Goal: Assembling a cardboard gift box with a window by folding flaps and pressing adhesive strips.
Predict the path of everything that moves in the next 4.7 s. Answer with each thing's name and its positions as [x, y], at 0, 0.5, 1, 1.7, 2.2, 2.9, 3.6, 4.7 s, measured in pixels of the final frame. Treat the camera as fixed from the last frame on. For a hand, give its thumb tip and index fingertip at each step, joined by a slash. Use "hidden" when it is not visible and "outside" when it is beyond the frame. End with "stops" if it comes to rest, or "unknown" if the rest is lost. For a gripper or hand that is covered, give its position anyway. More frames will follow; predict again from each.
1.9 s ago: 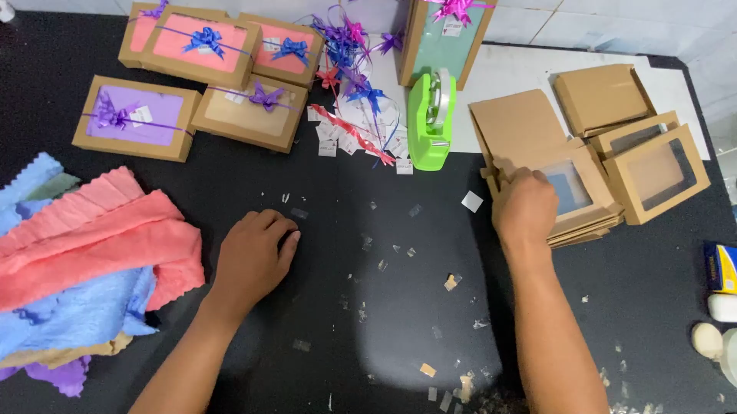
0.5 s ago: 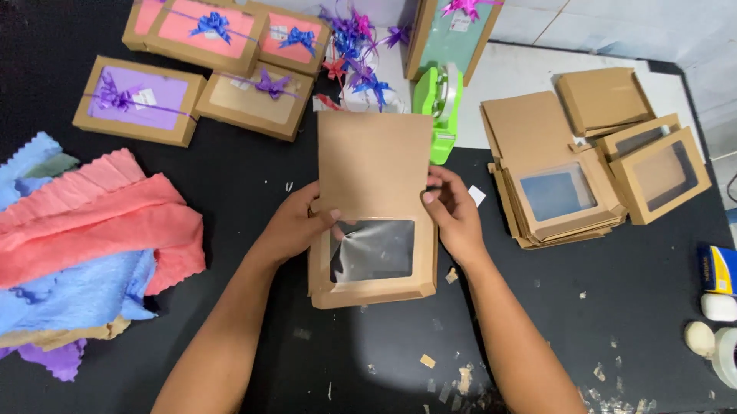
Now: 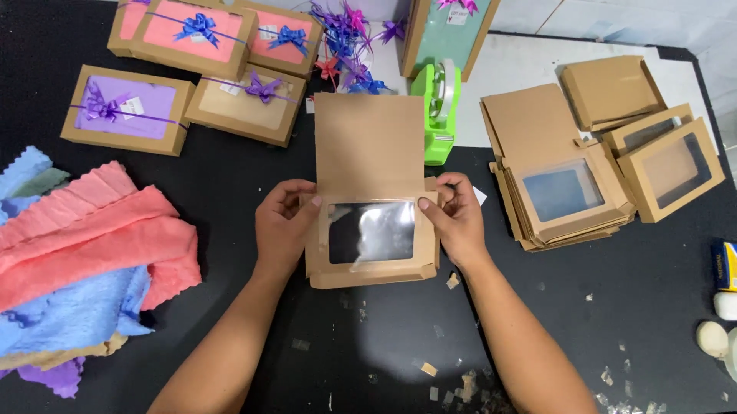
brown cardboard window box: [371, 193] [371, 206] [371, 214] [367, 222] [367, 222] [369, 219] [381, 195] [385, 200]
left hand: [318, 198]/[312, 187] [323, 201]/[316, 196] [314, 194]/[309, 187] [305, 190]/[313, 190] [304, 192]/[308, 192] [301, 189]/[311, 194] [325, 202]/[321, 192] [317, 197]/[327, 207]
right hand: [425, 203]/[439, 186] [416, 205]/[429, 198] [412, 211]/[425, 196] [411, 214]/[418, 196] [411, 214]/[418, 197] [417, 207]/[424, 191] [430, 195]/[433, 180] [421, 201]/[428, 187]

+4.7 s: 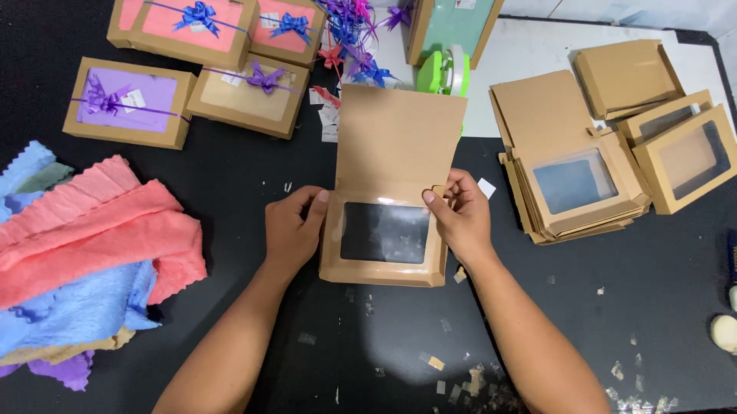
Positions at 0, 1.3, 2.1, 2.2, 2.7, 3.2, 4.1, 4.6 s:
brown cardboard window box: [390, 193] [422, 168] [422, 168] [415, 177] [382, 169] [375, 165] [367, 159] [351, 150]
left hand: [321, 191]/[331, 201] [334, 203]/[333, 191] [333, 202]/[328, 193] [333, 200]/[331, 190] [315, 189]/[311, 202] [315, 186]/[318, 200] [303, 184]/[310, 189] [289, 180]/[297, 187]
right hand: [426, 193]/[434, 179] [465, 172]/[467, 173] [463, 173]/[464, 173] [456, 175]/[461, 173] [461, 179]/[442, 176] [442, 186]/[440, 192] [431, 200]/[426, 217] [421, 216]/[423, 224]

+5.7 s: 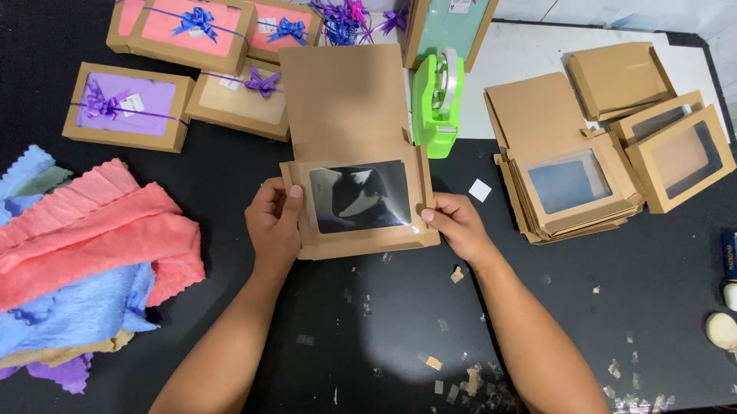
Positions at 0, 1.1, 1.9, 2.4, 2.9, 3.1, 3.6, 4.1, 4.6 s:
brown cardboard window box: [354, 155] [375, 168] [384, 174] stops
left hand: [294, 183]/[300, 190] [310, 191]/[317, 198] [309, 200]/[323, 202] [302, 194]/[329, 193] [315, 198]/[333, 196] [313, 195]/[330, 194] [310, 194]/[328, 193] stops
right hand: [424, 209]/[424, 222] [437, 198]/[428, 212] [451, 183]/[442, 200] [445, 180]/[435, 197] [447, 183]/[434, 195] [447, 185]/[435, 196] [433, 191]/[432, 188] [436, 185]/[430, 187] [435, 189]/[437, 179]

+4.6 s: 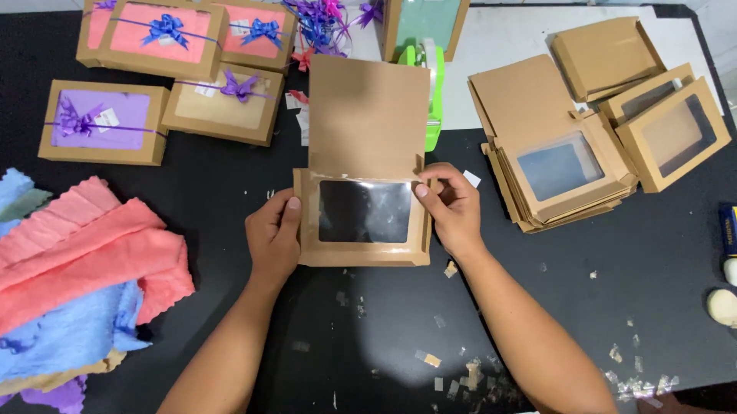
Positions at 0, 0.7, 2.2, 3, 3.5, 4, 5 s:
brown cardboard window box: [366, 168] [369, 169] [367, 198] [369, 207] [364, 211] stops
left hand: [288, 197]/[308, 195] [302, 202]/[313, 199] [298, 197]/[311, 198] [302, 200]/[314, 192] [312, 202]/[320, 202] [311, 199]/[315, 197] [309, 209]/[312, 209]
right hand: [420, 185]/[422, 174] [414, 188]/[427, 158] [423, 183]/[412, 189] [420, 189]/[417, 183] [416, 192]/[411, 183] [444, 169]/[442, 161] [444, 107]/[438, 116]

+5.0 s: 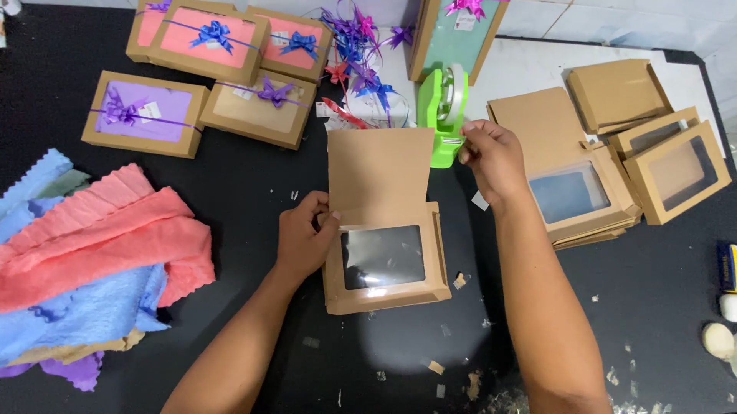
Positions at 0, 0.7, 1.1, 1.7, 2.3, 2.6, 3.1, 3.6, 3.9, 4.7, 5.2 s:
small strip of clear tape: [459, 128] [451, 143] [452, 147] [450, 149] [450, 153] [391, 198] [345, 211] [347, 218] [344, 215] [350, 222] [346, 222]
left hand: [333, 211]/[336, 211] [334, 212]/[337, 212] [337, 213]/[338, 211] [340, 217]/[340, 211] [330, 221]/[327, 195] [326, 206]/[335, 200] [342, 209]/[342, 210] [342, 213]/[340, 220] [334, 207]/[332, 215] [324, 201]/[331, 193] [338, 217]/[336, 218]
right hand: [468, 127]/[461, 134] [450, 150]/[446, 163] [451, 149]/[447, 162] [447, 149]/[445, 163] [448, 158]/[447, 165] [391, 204]/[390, 195] [354, 221]/[349, 215] [360, 221]/[354, 208] [354, 216]/[353, 213] [357, 218]/[354, 208] [354, 223]/[351, 210]

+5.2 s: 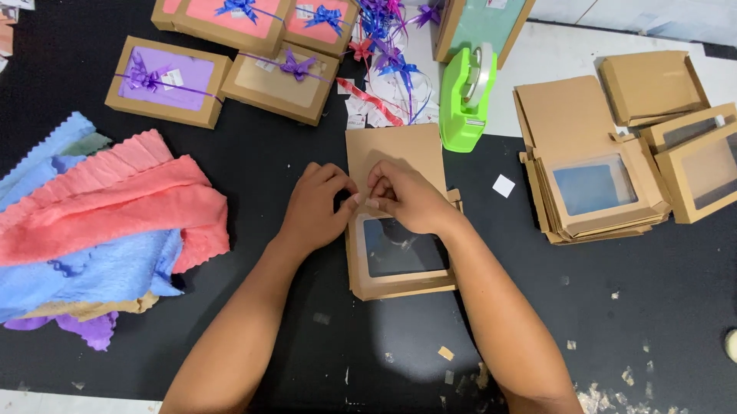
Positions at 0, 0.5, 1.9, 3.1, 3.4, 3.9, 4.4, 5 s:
left hand: [356, 194]/[353, 196] [351, 194]/[346, 203] [351, 196]/[345, 203] [339, 197]/[333, 202] [346, 197]/[335, 200] [349, 198]/[336, 201] [346, 195]/[336, 201] [343, 183]/[337, 192]
right hand: [372, 202]/[369, 189] [372, 193]/[373, 184] [372, 193]/[373, 186] [373, 192]/[373, 175] [379, 194]/[374, 167] [376, 195]/[375, 166] [375, 195]/[377, 171] [374, 191]/[379, 174]

